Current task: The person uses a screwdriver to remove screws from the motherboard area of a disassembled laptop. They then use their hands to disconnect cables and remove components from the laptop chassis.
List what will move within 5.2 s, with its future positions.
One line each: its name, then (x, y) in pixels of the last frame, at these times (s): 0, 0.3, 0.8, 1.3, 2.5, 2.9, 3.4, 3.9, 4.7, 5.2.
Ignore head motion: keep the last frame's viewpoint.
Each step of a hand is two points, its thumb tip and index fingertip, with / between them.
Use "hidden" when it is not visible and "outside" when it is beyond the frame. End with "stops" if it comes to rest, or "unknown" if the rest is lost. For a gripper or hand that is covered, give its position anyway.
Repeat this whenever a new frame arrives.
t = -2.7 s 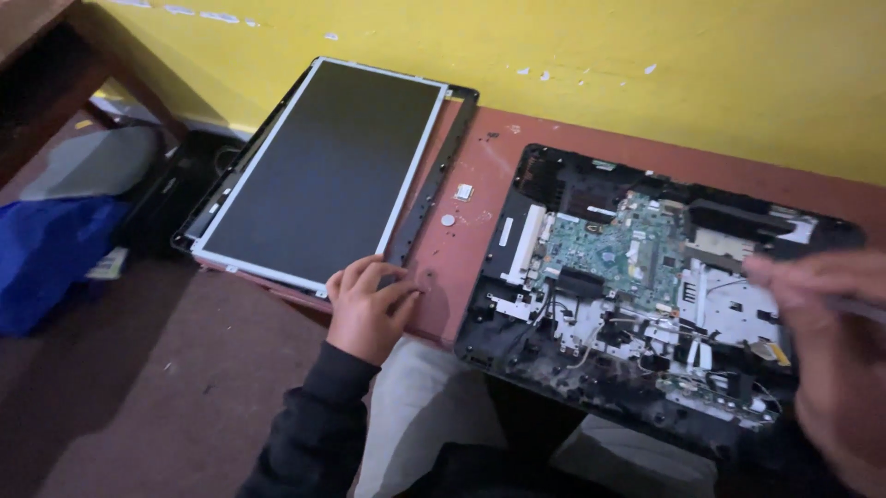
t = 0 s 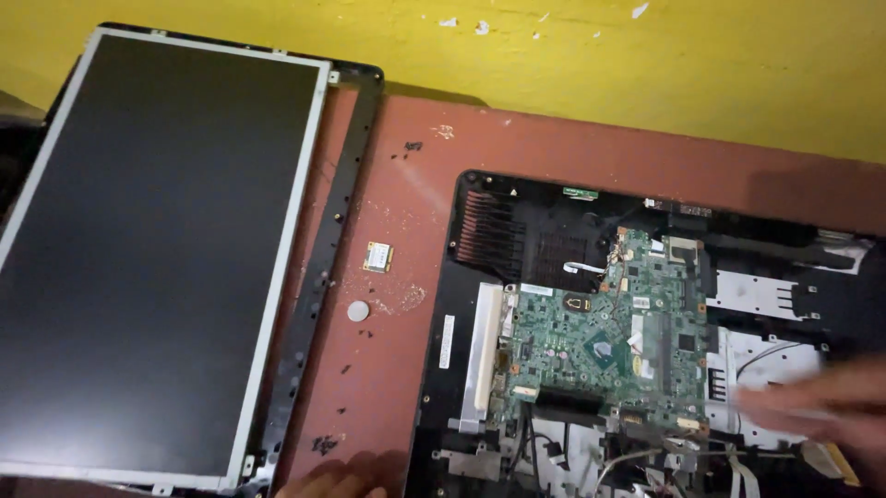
orange-handled screwdriver: hidden (703, 341) (690, 337) (635, 357) (640, 402) (603, 351) (600, 339) (574, 309) (581, 294) (604, 310)
left hand: (390, 479)/(389, 464) (398, 490)/(388, 465) outside/(393, 473) outside/(340, 491) (553, 345)/(533, 352) (551, 343)/(519, 350) (537, 340)/(539, 328) (531, 336)/(514, 324) (544, 351)/(538, 330) (545, 346)/(531, 328)
right hand: (800, 390)/(730, 379) (610, 348)/(640, 347) (619, 347)/(646, 333) (566, 374)/(572, 368) (614, 390)/(566, 336) (559, 337)/(642, 195) (599, 350)/(596, 230) (525, 357)/(515, 337) (542, 346)/(533, 329) (561, 352)/(545, 332)

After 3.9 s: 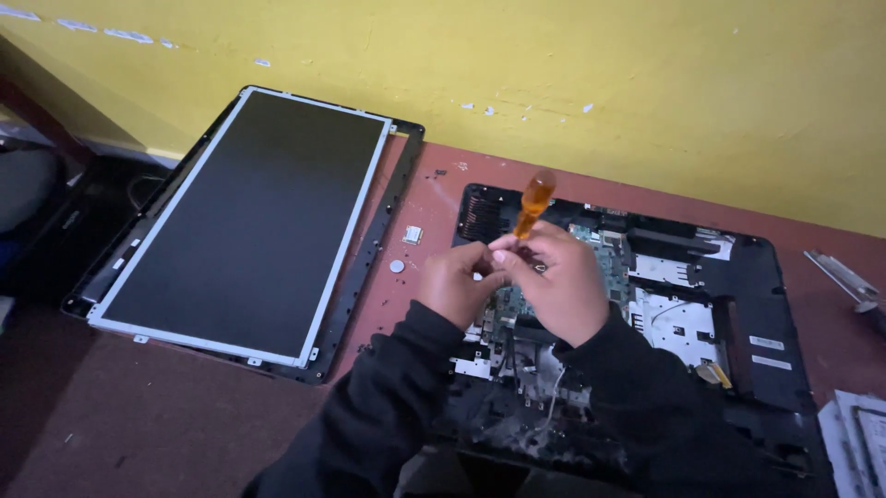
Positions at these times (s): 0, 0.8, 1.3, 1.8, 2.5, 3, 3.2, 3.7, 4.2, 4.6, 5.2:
orange-handled screwdriver: (526, 221) (530, 216) (541, 221) (586, 205) (593, 204) (590, 207) (594, 205) (605, 206) (585, 214) (582, 213) (571, 212)
left hand: (508, 277)/(497, 267) (515, 279)/(511, 265) (515, 273)/(507, 262) (493, 288)/(491, 275) (361, 344)/(359, 339) (358, 348)/(357, 340) (350, 337)/(351, 335) (359, 344)/(361, 343) (429, 356)/(436, 353) (438, 354)/(445, 352) (473, 319)/(473, 316)
right hand: (500, 251)/(495, 241) (510, 248)/(505, 239) (520, 247)/(511, 237) (541, 236)/(540, 226) (543, 236)/(544, 224) (541, 238)/(542, 228) (545, 236)/(548, 228) (558, 226)/(558, 220) (547, 231)/(541, 234) (545, 230)/(540, 233) (540, 229)/(537, 228)

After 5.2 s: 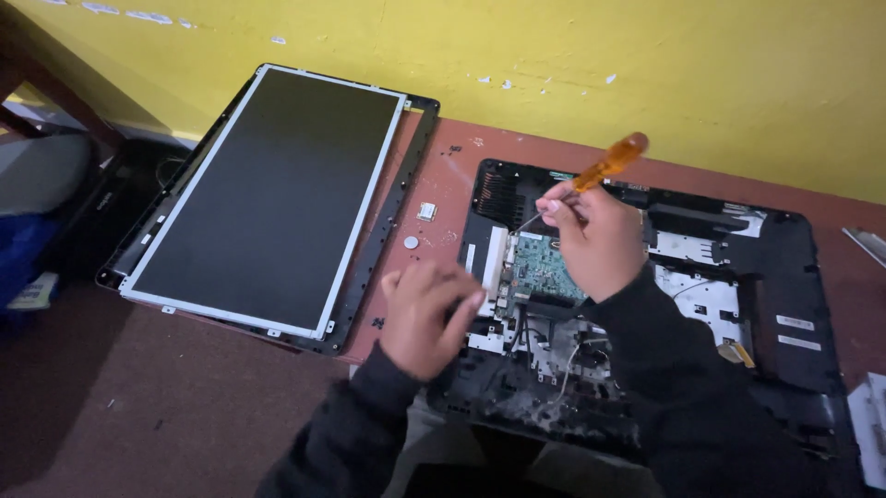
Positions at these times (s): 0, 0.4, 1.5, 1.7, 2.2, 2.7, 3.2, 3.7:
orange-handled screwdriver: (583, 183) (560, 155) (545, 146) (560, 160) (563, 156) (555, 140) (550, 143) (556, 153)
left hand: (483, 290)/(483, 287) (533, 218)/(536, 211) (536, 222)/(523, 216) (541, 229)/(521, 224) (531, 220)/(534, 213) (536, 225)/(535, 213) (533, 220)/(527, 210) (534, 224)/(523, 212)
right hand: (551, 201)/(548, 200) (541, 191)/(536, 184) (551, 149)/(561, 95) (532, 177)/(532, 158) (521, 198)/(529, 179) (531, 191)/(535, 166) (537, 190)/(528, 180) (532, 193)/(527, 182)

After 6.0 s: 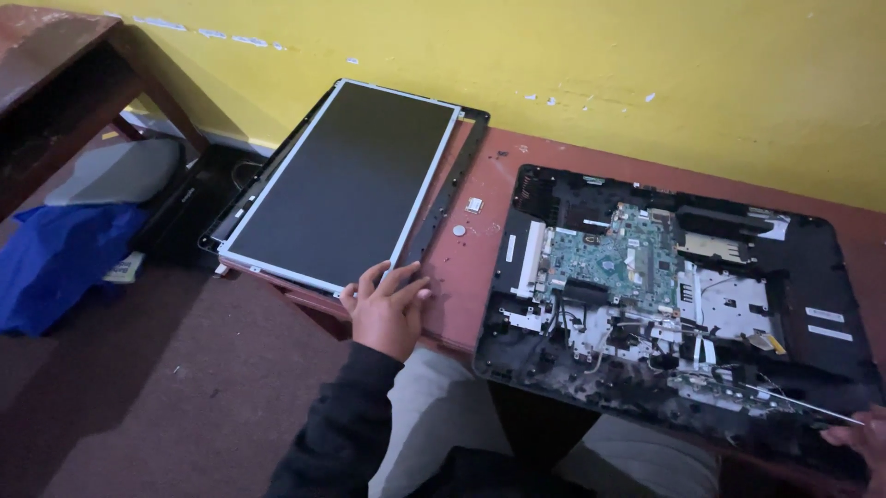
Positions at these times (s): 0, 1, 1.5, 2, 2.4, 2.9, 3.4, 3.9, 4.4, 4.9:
orange-handled screwdriver: hidden outside outside outside (836, 277) (766, 295) (780, 318) (771, 342) stops

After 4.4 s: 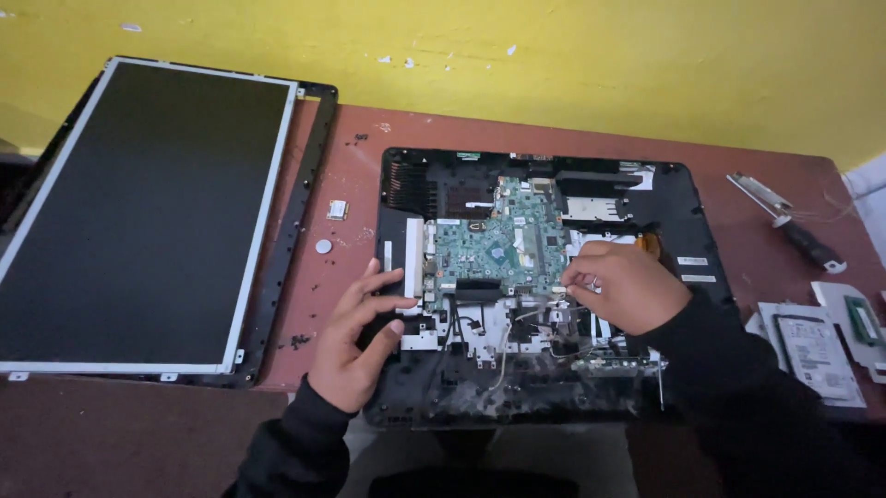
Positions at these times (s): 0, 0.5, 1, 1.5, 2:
right hand: (571, 288)/(566, 287) (570, 293)/(565, 290) (560, 205)/(557, 192) (553, 199)/(556, 183) (530, 212)/(569, 173)

